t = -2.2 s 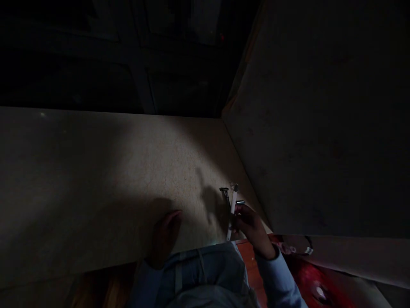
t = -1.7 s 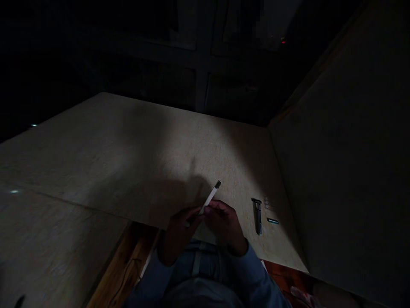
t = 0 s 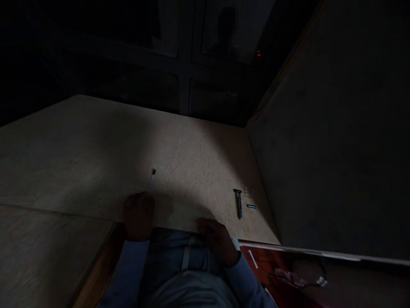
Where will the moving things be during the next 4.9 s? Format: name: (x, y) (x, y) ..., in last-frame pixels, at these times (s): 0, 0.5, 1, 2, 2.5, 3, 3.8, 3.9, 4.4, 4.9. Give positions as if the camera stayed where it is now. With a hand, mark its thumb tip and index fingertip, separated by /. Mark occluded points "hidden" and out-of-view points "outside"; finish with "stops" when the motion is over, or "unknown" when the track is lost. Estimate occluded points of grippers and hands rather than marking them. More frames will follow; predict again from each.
right hand: (202, 229)/(197, 223) (247, 216)/(244, 211) (251, 206)/(251, 203) (253, 198)/(255, 195) (248, 191)/(251, 189) unknown

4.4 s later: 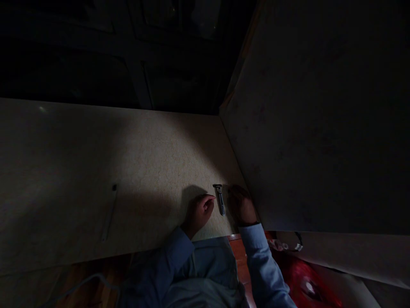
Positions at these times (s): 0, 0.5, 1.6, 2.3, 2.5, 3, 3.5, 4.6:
teal razor blade cartridge: hidden hidden (191, 195) (135, 209) (127, 211) (128, 221) (124, 241) (113, 279)
clear plastic blade cover: hidden hidden (193, 191) (134, 205) (126, 208) (127, 217) (124, 238) (113, 275)
left hand: (212, 202)/(215, 200) (213, 202)/(216, 201) (187, 194)/(193, 191) (138, 206)/(145, 201) (130, 208)/(139, 202) (132, 218)/(139, 207) (127, 235)/(136, 221) (115, 265)/(128, 246)
right hand: (231, 197)/(228, 189) (231, 196)/(227, 189) (195, 203)/(202, 185) (147, 218)/(153, 198) (145, 221)/(146, 202) (145, 226)/(138, 214) (146, 237)/(138, 229) (138, 257)/(139, 251)

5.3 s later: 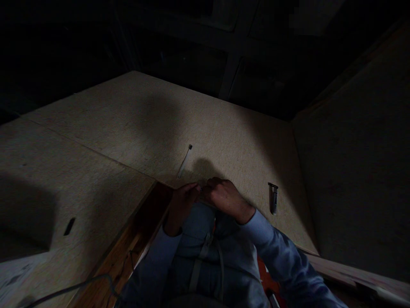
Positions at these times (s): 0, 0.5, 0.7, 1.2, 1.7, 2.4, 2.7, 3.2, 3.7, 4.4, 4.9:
right hand: (202, 195)/(206, 194) (205, 196)/(207, 196) (207, 194)/(206, 196) (209, 190)/(210, 181) (207, 190)/(206, 184) (208, 189)/(206, 182) (208, 190)/(207, 183) (210, 188)/(207, 181) (208, 192)/(204, 189) (207, 194)/(208, 189) (209, 194)/(204, 191)

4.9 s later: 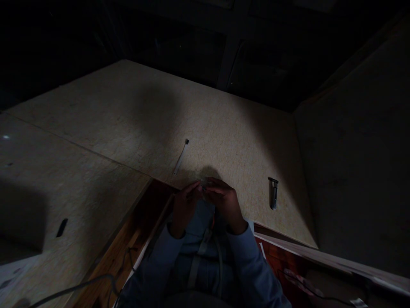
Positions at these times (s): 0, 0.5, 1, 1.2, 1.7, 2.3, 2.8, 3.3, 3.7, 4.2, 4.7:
right hand: (207, 191)/(201, 188) (205, 189)/(200, 187) (205, 189)/(201, 188) (205, 191)/(200, 190) (206, 191)/(202, 189) (206, 193)/(205, 193) (207, 192)/(204, 190) (206, 190)/(203, 188) (205, 190)/(210, 181) (204, 189)/(206, 181) (201, 187)/(202, 179)

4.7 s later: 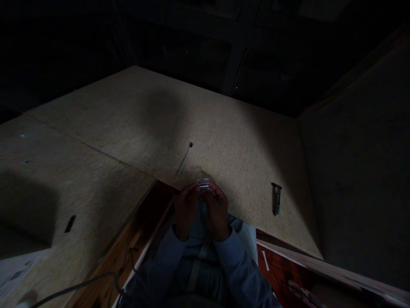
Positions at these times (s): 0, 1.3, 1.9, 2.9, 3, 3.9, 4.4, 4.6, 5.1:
black and silver razor handle: (277, 200) (277, 200) (277, 200) (244, 180) (228, 173) (192, 163) stops
teal razor blade cartridge: (204, 187) (166, 159) stops
clear plastic blade cover: (204, 184) (166, 158) stops
dark razor head cartridge: (276, 186) (276, 186) (276, 186) (244, 164) (227, 157) (197, 152) stops
left hand: (198, 188)/(199, 185) (163, 156)/(165, 158) (166, 159)/(159, 154) (212, 185)/(214, 182) (205, 184)/(204, 179) (204, 186)/(203, 188) (221, 176)/(220, 176) stops
right hand: (203, 190)/(205, 182) (218, 185)/(217, 181) (235, 191)/(232, 187) (243, 175)/(245, 170) (227, 168)/(230, 160) (219, 174)/(217, 171) (275, 198)/(268, 197) (272, 199)/(265, 197) (271, 200)/(265, 197)

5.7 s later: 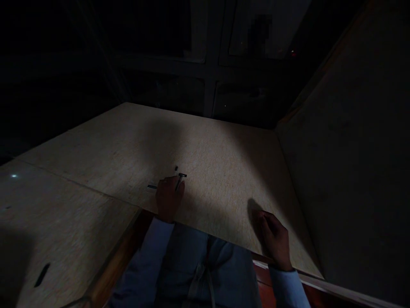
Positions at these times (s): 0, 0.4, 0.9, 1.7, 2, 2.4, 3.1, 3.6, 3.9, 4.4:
black and silver razor handle: (177, 186) (184, 183) (214, 201) (219, 206) stops
dark razor head cartridge: (183, 175) (190, 176) (219, 185) (228, 196) (227, 194) (227, 196) (228, 198) (228, 199) (229, 199) (233, 199)
left hand: (182, 182)/(179, 179) (188, 181)/(188, 180) (219, 188)/(218, 190) (222, 191)/(224, 203) (223, 193)/(222, 203) (222, 193)/(220, 208) (224, 194)/(221, 209) (224, 194)/(221, 209) (224, 195)/(220, 208) (220, 193)/(220, 207)
right hand: (260, 217)/(256, 214) (259, 217)/(256, 215) (259, 215)/(255, 213) (229, 201)/(228, 194) (228, 204)/(226, 192) (227, 203)/(225, 192) (229, 205)/(226, 194) (229, 207)/(228, 194) (229, 209)/(227, 195) (233, 207)/(231, 193)

